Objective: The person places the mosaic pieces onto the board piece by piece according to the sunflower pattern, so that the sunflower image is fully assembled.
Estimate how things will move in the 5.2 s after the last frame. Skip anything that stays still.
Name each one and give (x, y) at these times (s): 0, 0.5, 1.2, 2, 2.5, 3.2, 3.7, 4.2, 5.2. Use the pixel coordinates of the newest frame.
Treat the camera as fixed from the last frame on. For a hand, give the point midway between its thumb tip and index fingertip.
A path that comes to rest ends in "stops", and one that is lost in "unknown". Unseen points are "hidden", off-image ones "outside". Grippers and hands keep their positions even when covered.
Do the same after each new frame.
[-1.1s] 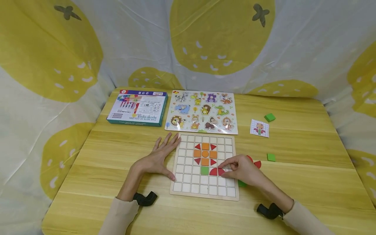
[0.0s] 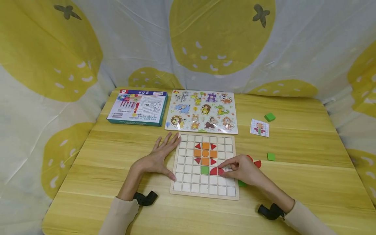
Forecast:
green square mosaic piece: (242, 184) (242, 184) (242, 184) (242, 172) (212, 177) (205, 180) stops
right hand: (216, 174) (228, 170) (240, 180) (241, 175) (212, 180) (202, 182) (201, 182) (200, 182) (218, 168)

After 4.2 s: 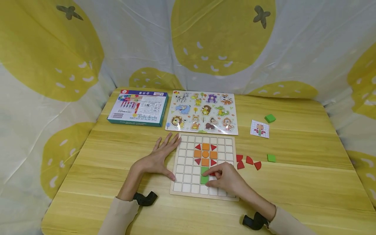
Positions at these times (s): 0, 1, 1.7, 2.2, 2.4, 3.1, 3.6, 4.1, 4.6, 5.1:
red quarter-circle mosaic piece: (239, 157) (239, 157) (239, 157) (239, 157) (239, 157) (239, 157) (240, 161) (246, 159) (245, 158) (223, 173)
right hand: (200, 182) (218, 169) (244, 161) (243, 162) (243, 164) (240, 160) (238, 161) (242, 159) (241, 159) (219, 175)

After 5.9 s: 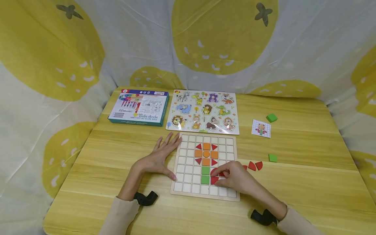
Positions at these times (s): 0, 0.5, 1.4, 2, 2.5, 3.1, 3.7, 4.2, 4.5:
green square mosaic piece: (273, 158) (273, 158) (273, 157) (268, 156) (252, 156) (207, 188) stops
right hand: (209, 182) (207, 182) (270, 156) (268, 157) (250, 160) (206, 191) (203, 192) (200, 193) (199, 193)

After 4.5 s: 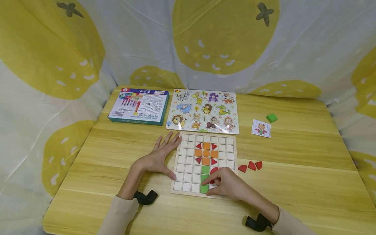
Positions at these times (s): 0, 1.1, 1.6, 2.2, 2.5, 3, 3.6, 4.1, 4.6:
red quarter-circle mosaic piece: (251, 166) (249, 163) (248, 161) (247, 161) (239, 158) (200, 169) (198, 169) stops
right hand: (199, 192) (245, 164) (244, 163) (242, 161) (233, 160) (194, 172) (193, 170) stops

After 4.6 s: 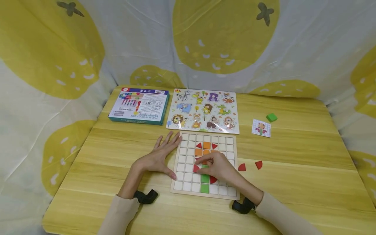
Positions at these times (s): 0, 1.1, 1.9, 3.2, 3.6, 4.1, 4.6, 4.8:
red quarter-circle mosaic piece: (242, 168) (243, 165) (243, 164) (191, 168) stops
right hand: (192, 169) (241, 167) (242, 165) (187, 170) (185, 170) (185, 170) (192, 165) (214, 158)

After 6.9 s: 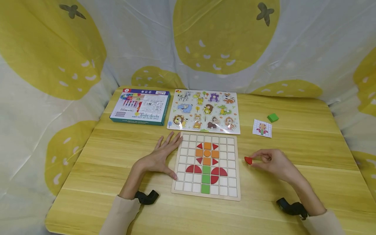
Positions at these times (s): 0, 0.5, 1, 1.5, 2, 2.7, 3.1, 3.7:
red quarter-circle mosaic piece: (248, 160) (201, 177) stops
right hand: (245, 164) (199, 179) (196, 181) (196, 180) (196, 180) (194, 181) (195, 181) (207, 170)

